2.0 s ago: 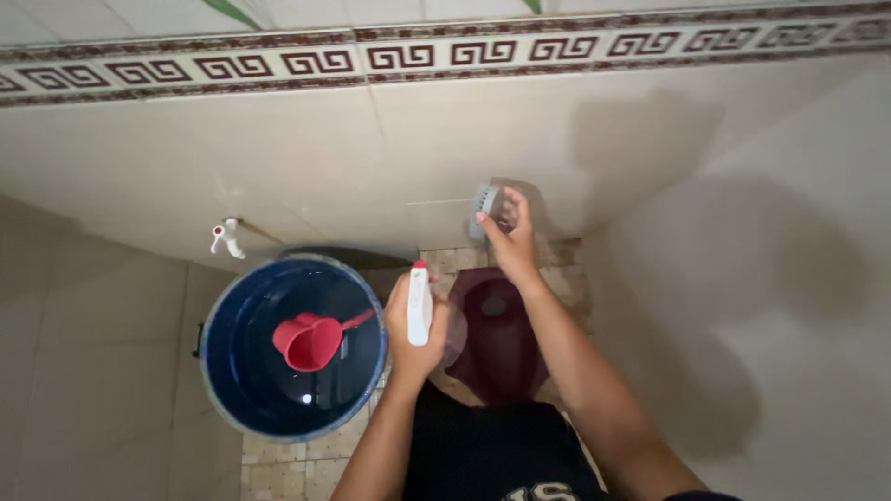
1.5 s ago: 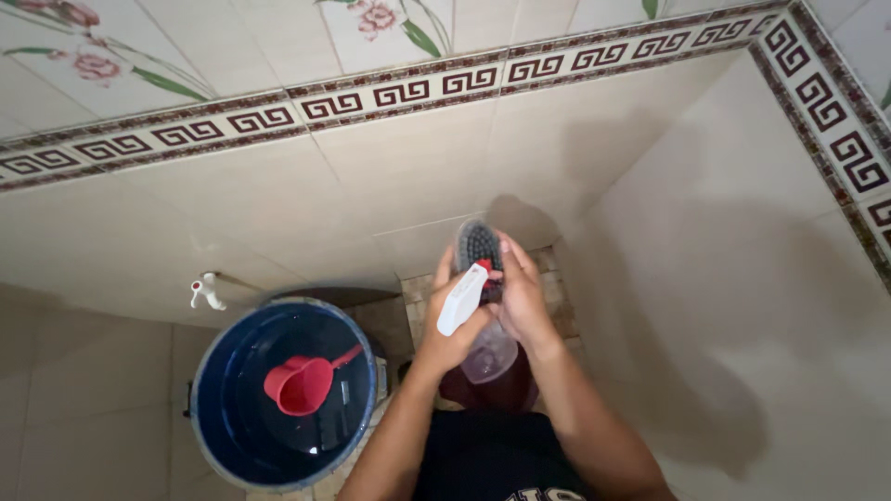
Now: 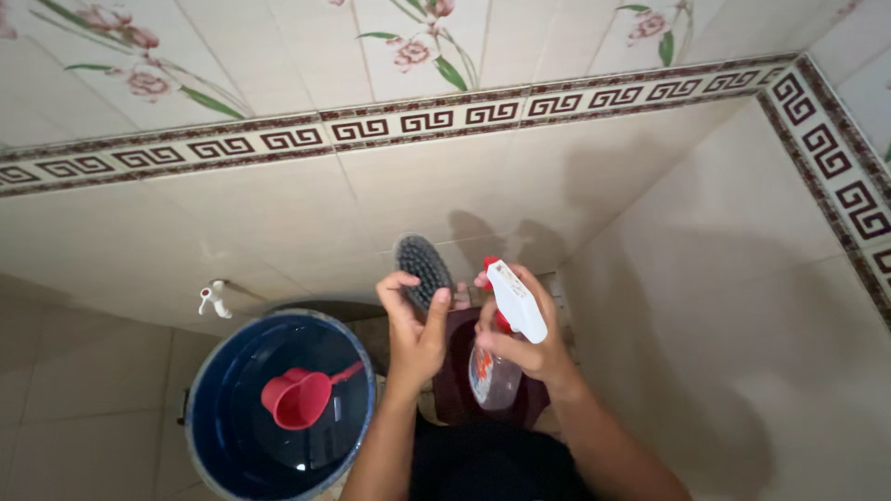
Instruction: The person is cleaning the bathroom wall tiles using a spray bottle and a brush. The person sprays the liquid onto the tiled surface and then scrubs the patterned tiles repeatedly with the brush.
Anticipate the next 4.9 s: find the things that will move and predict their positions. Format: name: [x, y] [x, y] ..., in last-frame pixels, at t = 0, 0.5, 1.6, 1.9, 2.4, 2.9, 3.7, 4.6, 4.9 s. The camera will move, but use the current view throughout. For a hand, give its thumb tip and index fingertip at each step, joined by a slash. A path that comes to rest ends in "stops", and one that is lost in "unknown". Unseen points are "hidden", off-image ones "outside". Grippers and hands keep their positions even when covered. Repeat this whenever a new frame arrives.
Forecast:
clear spray bottle with white and red trigger head: [501, 338] [488, 274] [447, 148] [477, 161] [465, 157] [457, 164] [468, 153] [496, 142] [517, 107]
gray scrub brush: [423, 270] [401, 272] outside outside outside outside outside outside outside
left hand: [445, 293]/[418, 274] [436, 270]/[401, 251] outside outside outside outside outside outside outside
right hand: [487, 334]/[488, 269] [483, 236]/[471, 211] [437, 87]/[431, 68] [470, 107]/[465, 88] [448, 105]/[443, 79] [446, 114]/[436, 91] [458, 105]/[452, 79] [497, 90]/[490, 63] [517, 50]/[508, 23]

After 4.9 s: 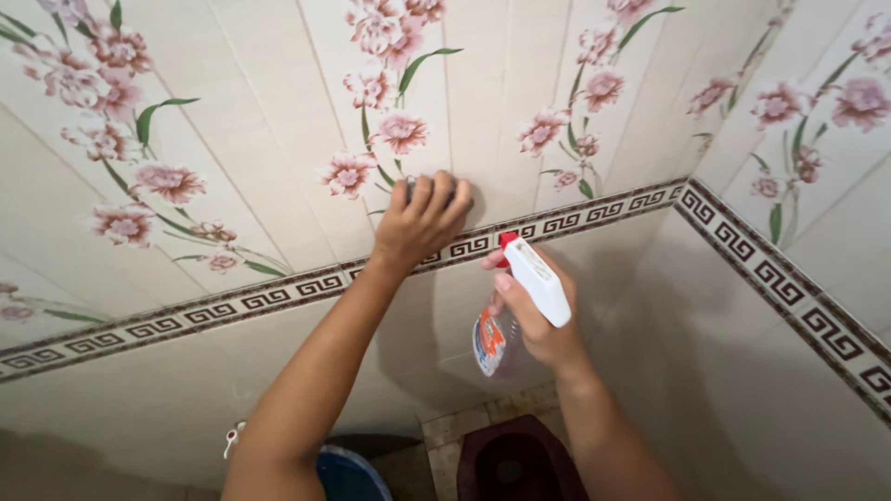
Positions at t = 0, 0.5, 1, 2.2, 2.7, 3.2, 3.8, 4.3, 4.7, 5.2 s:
clear spray bottle with white and red trigger head: [511, 309] [499, 181] [508, 69] [569, 202] [548, 215] [570, 256] [622, 238] [597, 241] [608, 254] [623, 266]
gray scrub brush: [430, 195] [351, 67] outside [469, 130] [430, 223] [445, 138] outside [479, 232] [506, 117] [540, 188]
left hand: [456, 197]/[457, 172] [381, 79]/[346, 30] outside [494, 138]/[496, 108] [456, 230]/[458, 208] unknown
right hand: [504, 278]/[495, 261] [485, 124]/[478, 91] outside [581, 136]/[567, 120] [558, 140]/[546, 131] [578, 200]/[566, 182] [642, 186]/[631, 168] [610, 185]/[600, 176] [622, 202]/[613, 186] [642, 213]/[633, 196]

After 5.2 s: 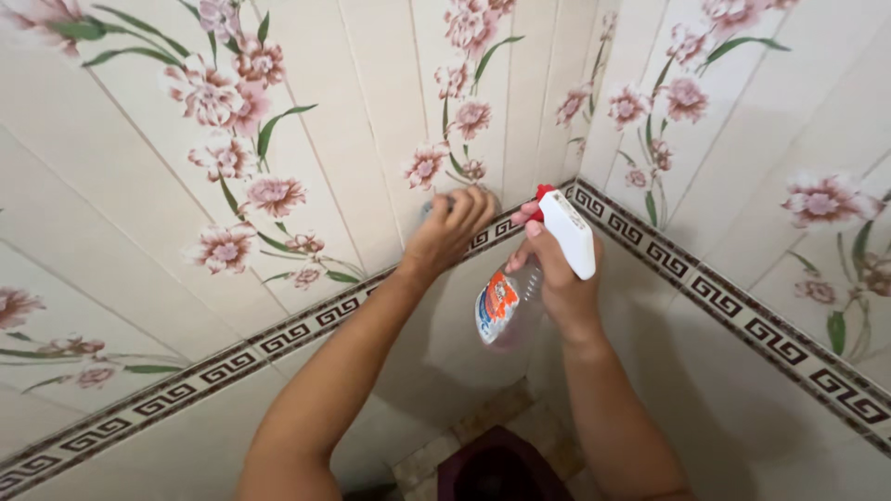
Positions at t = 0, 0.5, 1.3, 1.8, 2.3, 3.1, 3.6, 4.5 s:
clear spray bottle with white and red trigger head: [528, 274] [512, 277] [520, 298] [524, 294] [523, 300] [448, 386] [442, 407] [454, 459]
gray scrub brush: [447, 207] hidden hidden [441, 192] [373, 126] [298, 332] [266, 344] [362, 486]
right hand: [535, 224]/[526, 209] [523, 234]/[515, 217] [520, 257]/[514, 238] [523, 253]/[518, 236] [523, 261]/[518, 241] [438, 349]/[428, 337] [429, 372]/[420, 357] [444, 421]/[439, 398]

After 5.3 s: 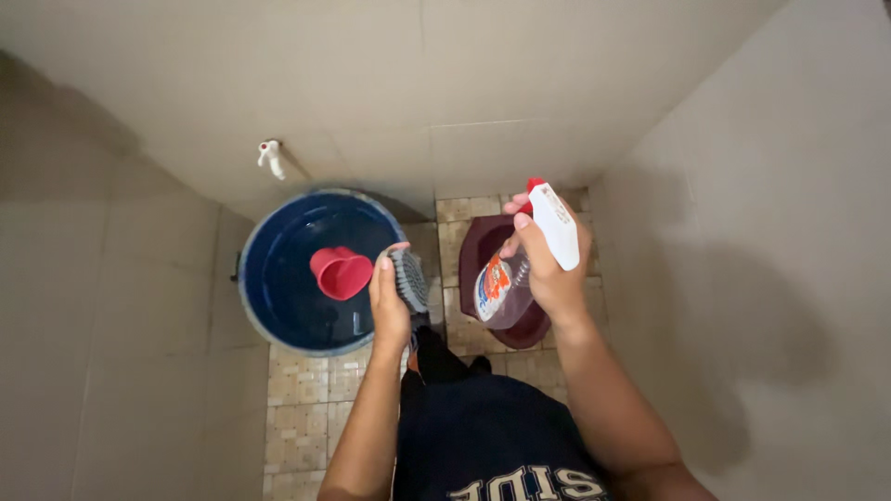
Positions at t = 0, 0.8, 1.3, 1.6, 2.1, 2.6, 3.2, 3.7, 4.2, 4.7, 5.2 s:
clear spray bottle with white and red trigger head: [521, 264] [437, 301] [391, 276] [383, 258] [379, 189] [399, 163] [413, 176] [429, 170] [427, 156] [430, 160] [430, 169]
gray scrub brush: [409, 280] [343, 311] [290, 293] [284, 290] [304, 269] [335, 215] [400, 65] outside [397, 115] [392, 60] [384, 85]
left hand: [383, 260]/[406, 248] [319, 289]/[345, 275] [267, 270]/[292, 257] [263, 268]/[289, 255] [285, 244]/[312, 237] [326, 196]/[339, 185] [406, 87]/[425, 62] outside [408, 129]/[425, 109] [405, 72]/[411, 53] [392, 98]/[376, 60]
right hand: [522, 219]/[520, 198] [438, 253]/[441, 229] [394, 227]/[397, 213] [388, 207]/[392, 192] [383, 128]/[389, 117] [402, 104]/[406, 90] [413, 126]/[418, 111] [428, 127]/[431, 115] [425, 116]/[431, 100] [425, 121]/[430, 106] [428, 130]/[432, 110]

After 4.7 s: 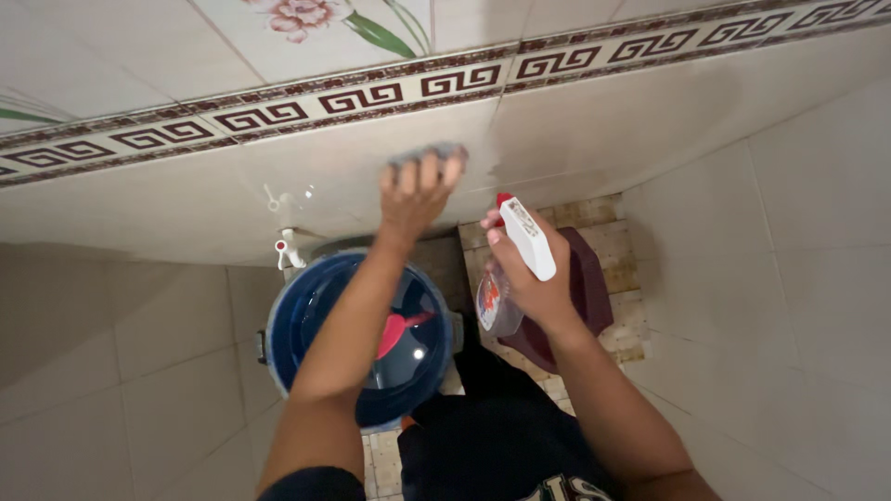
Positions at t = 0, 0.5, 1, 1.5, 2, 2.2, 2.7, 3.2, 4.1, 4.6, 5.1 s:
clear spray bottle with white and red trigger head: [507, 274] [501, 276] [459, 315] [453, 306] [436, 305] [435, 314] [417, 321] [417, 317] [403, 327] [388, 319] [391, 324]
gray scrub brush: [427, 159] [422, 184] [431, 247] [443, 245] [433, 251] [440, 254] [474, 265] [483, 256] [419, 186] [389, 199] [405, 233]
left hand: [440, 165]/[449, 150] [432, 195]/[409, 162] [404, 247]/[423, 233] [456, 324]/[418, 272] [448, 321]/[409, 265] [450, 321]/[409, 267] [435, 300]/[418, 269] [427, 291]/[419, 266] [412, 304]/[404, 284] [397, 298]/[387, 279] [400, 309]/[390, 289]
right hand: [494, 235]/[492, 214] [492, 237]/[490, 212] [447, 285]/[437, 263] [433, 281]/[430, 258] [422, 308]/[427, 255] [429, 321]/[432, 260] [468, 275]/[487, 254] [472, 268]/[484, 233] [410, 210]/[418, 172] [393, 211]/[366, 199] [409, 246]/[388, 238]

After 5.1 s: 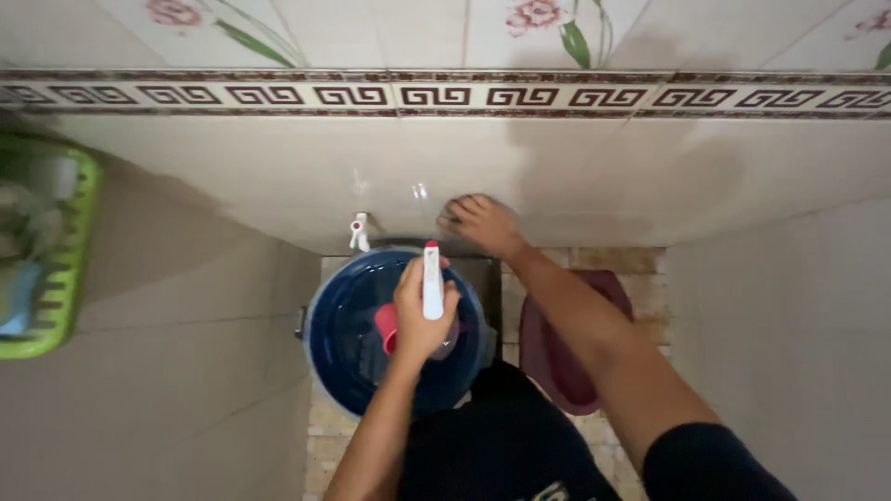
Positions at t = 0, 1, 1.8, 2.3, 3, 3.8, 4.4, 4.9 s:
clear spray bottle with white and red trigger head: [437, 301] [427, 294] [424, 295] [412, 305] [429, 319] [412, 314] [389, 299] [378, 235]
gray scrub brush: [457, 216] [457, 192] [455, 196] [453, 50] [446, 190] [428, 108] [402, 165] [408, 26]
left hand: [448, 287]/[442, 265] [440, 281]/[432, 259] [433, 277]/[425, 257] [421, 283]/[412, 262] [448, 295]/[440, 267] [424, 289]/[413, 266] [403, 274]/[390, 244] [403, 203]/[387, 162]
right hand: [459, 229]/[440, 219] [459, 206]/[437, 198] [463, 206]/[439, 198] [438, 91]/[448, 46] [462, 207]/[425, 196] [454, 125]/[408, 98] [425, 181]/[372, 167] [425, 68]/[373, 25]

